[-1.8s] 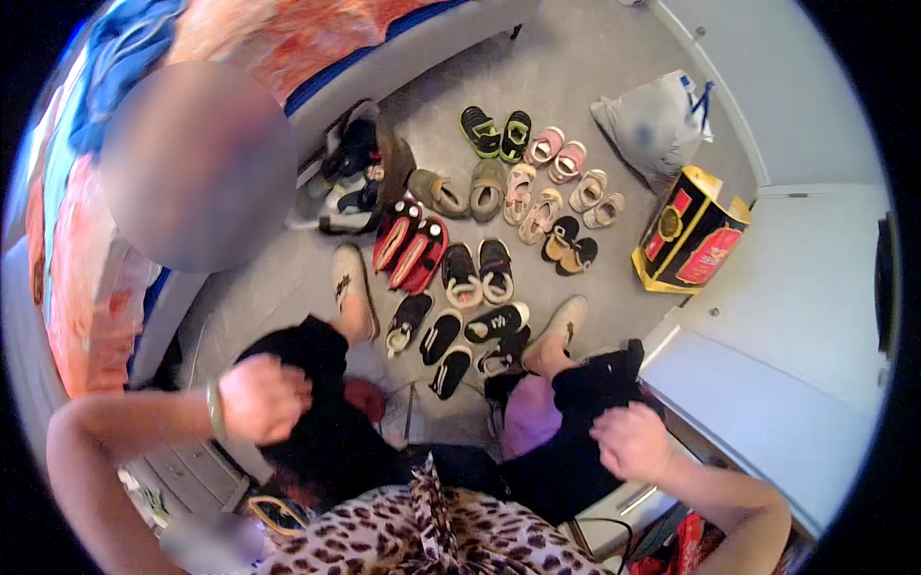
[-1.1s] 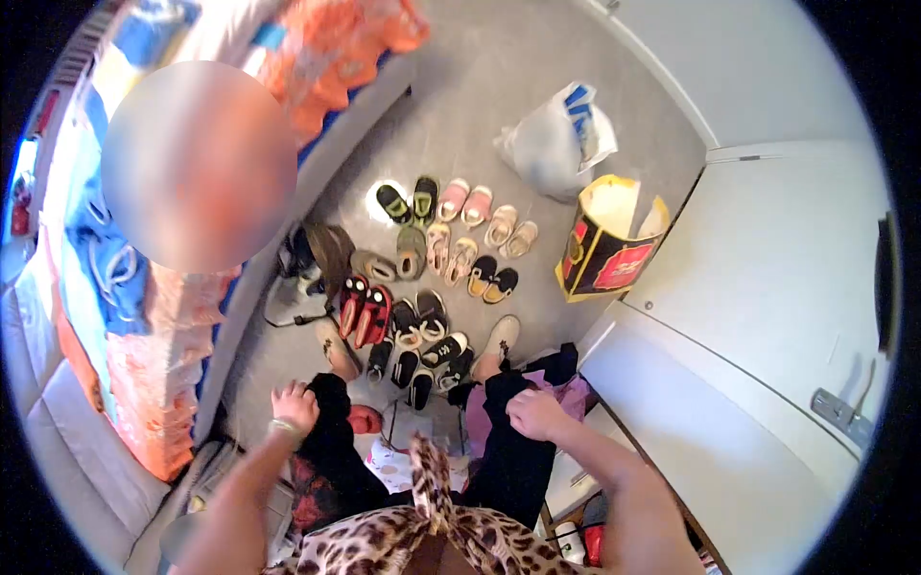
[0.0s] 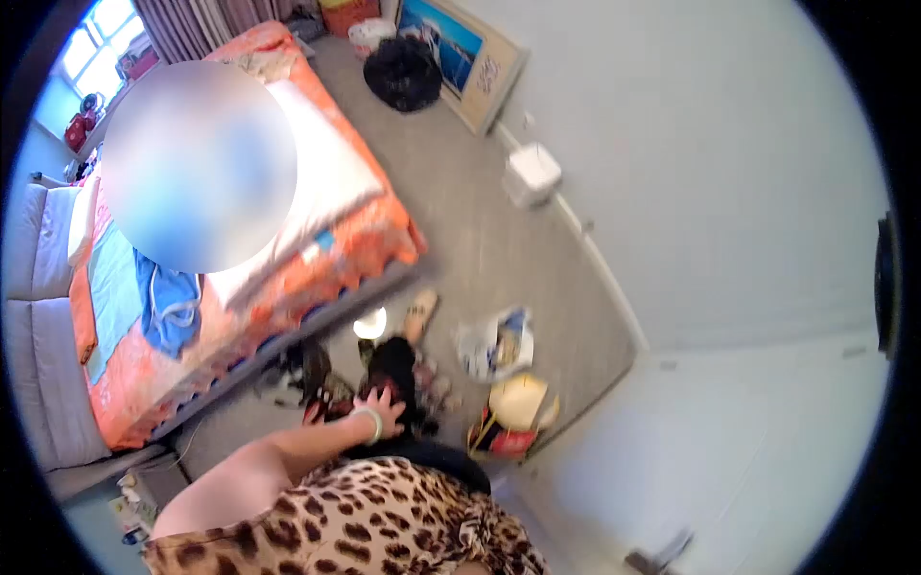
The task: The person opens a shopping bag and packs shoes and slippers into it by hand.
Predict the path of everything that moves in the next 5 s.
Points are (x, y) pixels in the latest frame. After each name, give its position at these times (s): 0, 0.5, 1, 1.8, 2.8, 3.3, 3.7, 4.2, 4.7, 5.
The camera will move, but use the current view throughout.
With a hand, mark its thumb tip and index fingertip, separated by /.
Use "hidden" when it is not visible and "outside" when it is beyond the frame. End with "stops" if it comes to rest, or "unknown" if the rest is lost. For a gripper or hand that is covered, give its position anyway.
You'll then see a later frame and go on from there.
white shopping bag with red lettering: hidden (292, 47) (292, 47) (292, 47) (292, 47) (292, 47) (292, 47) (286, 47) outside outside
left hand: (403, 428)/(402, 404) (403, 274)/(403, 272) (423, 198)/(428, 201) (383, 78)/(377, 86) (314, 8)/(314, 12) (269, 22)/(266, 28) (271, 27)/(264, 34) (271, 29)/(264, 35) (268, 24)/(265, 30) (269, 3)/(265, 10)
right hand: (468, 469)/(469, 455) (496, 274)/(498, 266) (485, 156)/(485, 154) (427, 64)/(426, 65) (363, 5)/(364, 12) (346, 0)/(348, 4) (298, 24)/(296, 29) (300, 24)/(303, 25) outside outside

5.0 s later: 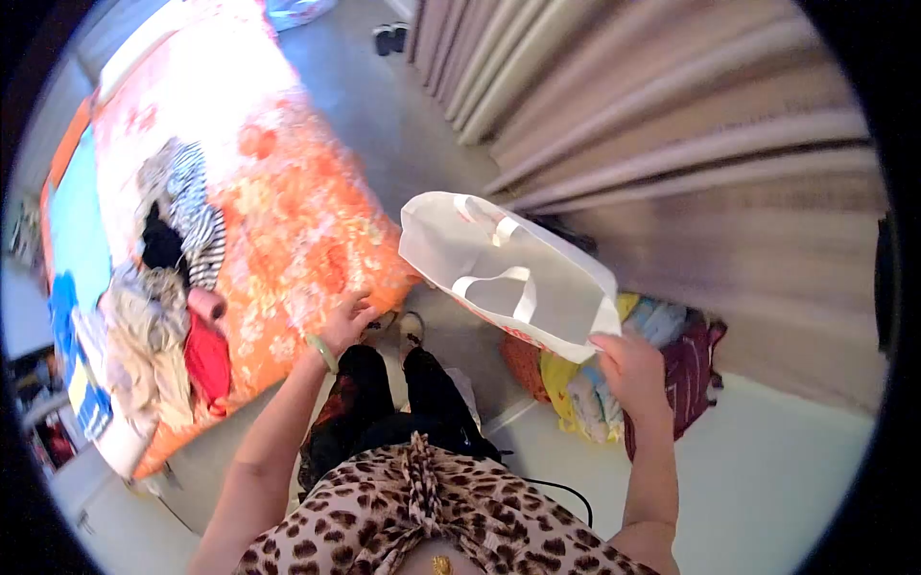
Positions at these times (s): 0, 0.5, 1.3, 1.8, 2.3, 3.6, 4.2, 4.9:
white shopping bag with red lettering: (507, 273) (326, 315) (179, 512) (216, 559) outside (166, 558) (120, 532) (111, 497)
left hand: (372, 313)/(366, 294) (256, 441)/(225, 407) (186, 565)/(177, 539) outside outside (181, 574)/(187, 570) (123, 552)/(124, 551) (113, 534)/(115, 533)
right hand: (604, 354)/(599, 341) (454, 528)/(390, 518) (165, 556)/(166, 564) (175, 567)/(175, 571) outside outside/(140, 574) (116, 553)/(116, 553) (85, 474)/(84, 471)

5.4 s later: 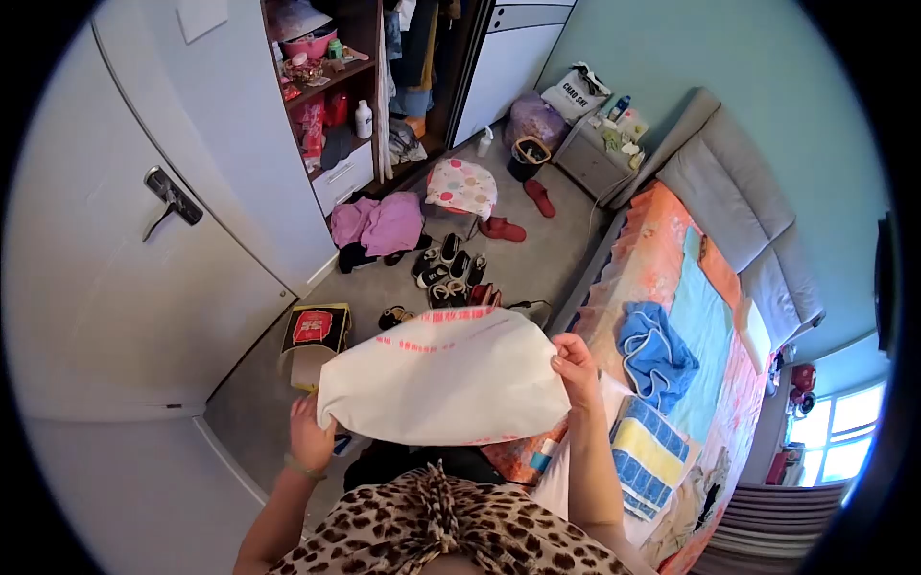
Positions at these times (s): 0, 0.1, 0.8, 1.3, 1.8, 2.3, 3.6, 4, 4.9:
white shopping bag with red lettering: (443, 377) (448, 369) (561, 330) (591, 293) (514, 176) (438, 116) (578, 167) (582, 164) (534, 216)
left hand: (344, 416)/(338, 400) (355, 406)/(352, 392) (513, 348)/(507, 345) (561, 274)/(552, 279) (455, 138)/(459, 150) (411, 94)/(416, 105) (577, 107)/(582, 124) (579, 117)/(578, 129) (559, 167)/(559, 175)
right hand: (550, 361)/(552, 338) (535, 371)/(533, 353) (620, 336)/(621, 329) (646, 330)/(645, 327) (534, 297)/(543, 303) (432, 260)/(441, 265) (417, 239)/(419, 242) (458, 135)/(457, 137) (376, 267)/(379, 267)

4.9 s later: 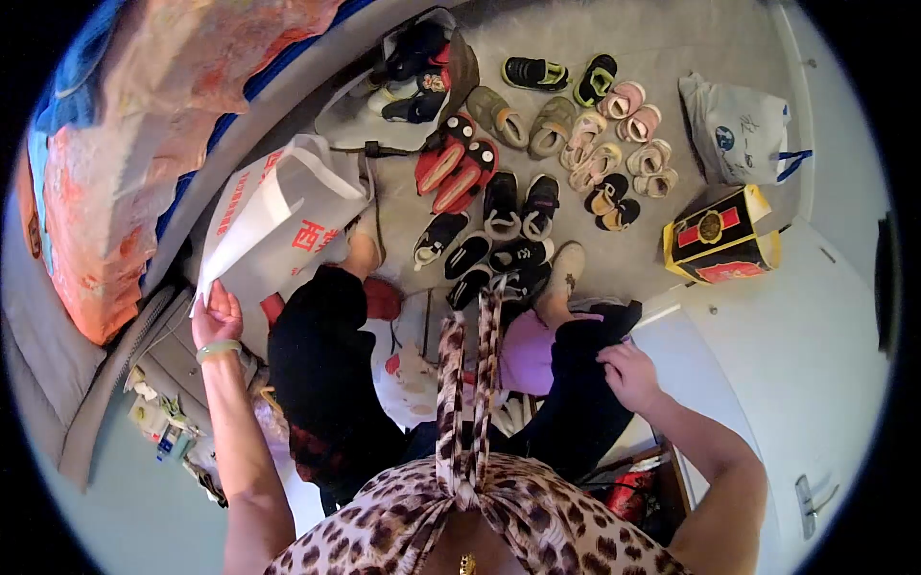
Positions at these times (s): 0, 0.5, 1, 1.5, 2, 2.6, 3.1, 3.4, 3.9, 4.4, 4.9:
white shopping bag with red lettering: (283, 223) (295, 193) (219, 332) (260, 415) (343, 361) (495, 330) (472, 336) (263, 303) (260, 215) (269, 208) (246, 232)
left hand: (198, 297)/(205, 282) (211, 247)/(219, 228) (138, 405)/(143, 411) (173, 501)/(180, 510) (163, 412)/(182, 386) (407, 351)/(406, 336) (348, 393)/(359, 380) (209, 397)/(217, 384) (239, 287)/(249, 278) (271, 281)/(281, 274) (184, 312)/(191, 303)
right hand: (608, 369)/(604, 362) (601, 387)/(598, 380) (586, 411)/(591, 394) (453, 432)/(472, 453) (439, 435)/(433, 416) (537, 430)/(540, 408) (546, 418)/(553, 398) (198, 337)/(181, 292) (359, 339)/(369, 315) (490, 355)/(494, 343) (473, 330)/(476, 318)

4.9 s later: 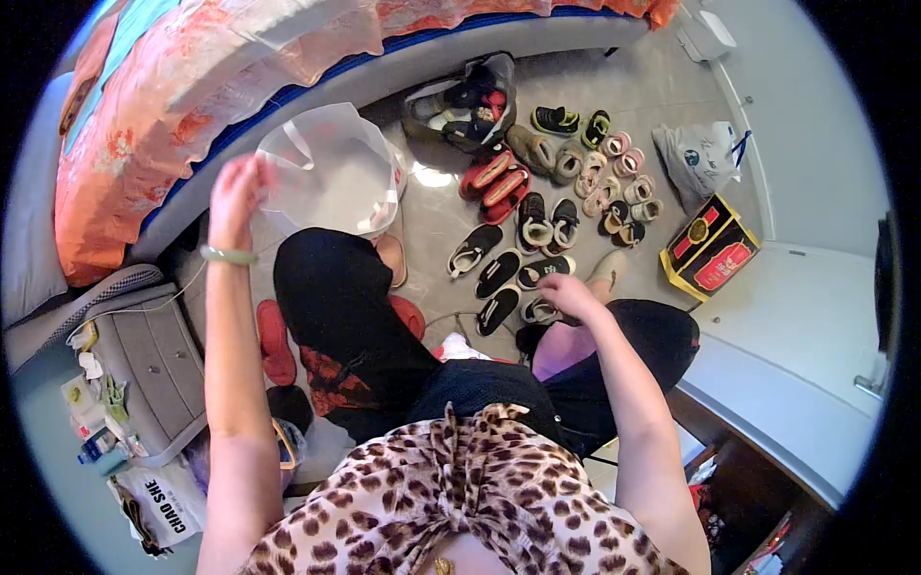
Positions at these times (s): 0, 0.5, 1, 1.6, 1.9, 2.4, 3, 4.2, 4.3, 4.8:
pair of red ladybug boots: (495, 185) (492, 173) (495, 178) (524, 205) (521, 209) (489, 150) (303, 171) (351, 156) stops
left hand: (256, 164)/(265, 163) (429, 50)/(441, 49) (411, 25)/(426, 27) (389, 15)/(405, 14) (358, 16)/(372, 13) (452, 18)/(453, 17) (427, 25)/(423, 20) (499, 447)/(547, 427) (542, 458)/(577, 443) (572, 413)/(634, 415)
right hand: (541, 289)/(539, 283) (483, 188)/(488, 176) (500, 176)/(503, 191) (553, 209)/(547, 215) (561, 220)/(555, 220) (540, 162)/(531, 159) (323, 166)/(334, 161) (542, 320)/(539, 314) (532, 335)/(529, 328) (528, 319)/(525, 314)

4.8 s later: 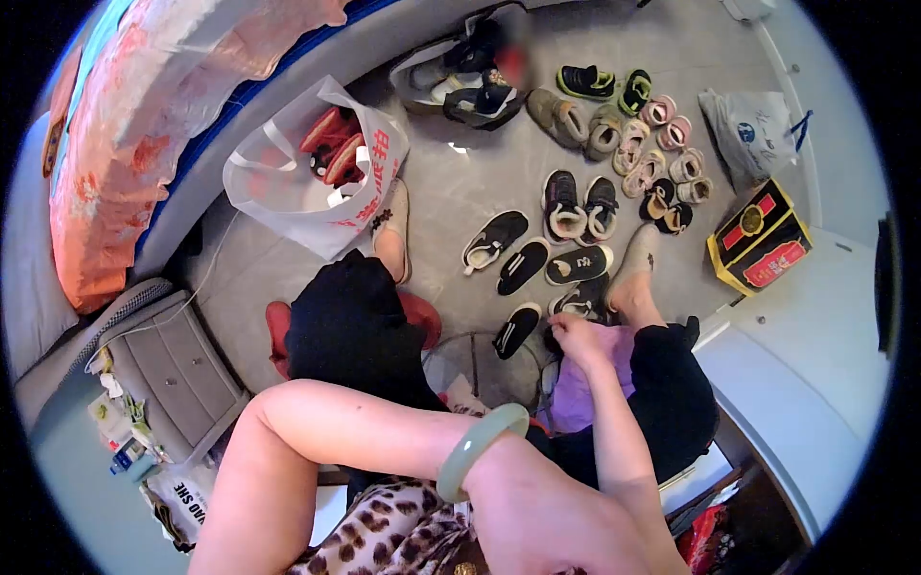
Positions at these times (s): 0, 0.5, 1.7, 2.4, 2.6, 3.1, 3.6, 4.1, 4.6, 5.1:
black sneaker with white swoosh: (580, 299) (580, 299) (580, 299) (578, 298) (576, 298) (525, 290) (517, 269) (521, 261) (429, 86) (348, 87)
black sneaker with white swoosh: (495, 241) (495, 241) (495, 241) (495, 241) (495, 241) (495, 241) (488, 247) (476, 271) (399, 170) (340, 173)
left hand: outside outside/(596, 535) (577, 473)/(586, 445) (535, 403)/(536, 393) (537, 389)/(537, 383) (527, 400)/(525, 390) (497, 374)/(495, 363) (496, 371)/(497, 353) (271, 227)/(272, 193) (287, 258)/(286, 256)
right hand: (554, 330)/(552, 323) (507, 311)/(505, 295) (552, 293)/(555, 281) (546, 318)/(549, 301) (546, 315)/(551, 300) (497, 327)/(500, 302) (472, 291)/(473, 275) (481, 293)/(492, 285) (435, 221)/(424, 195) (366, 203)/(350, 179)

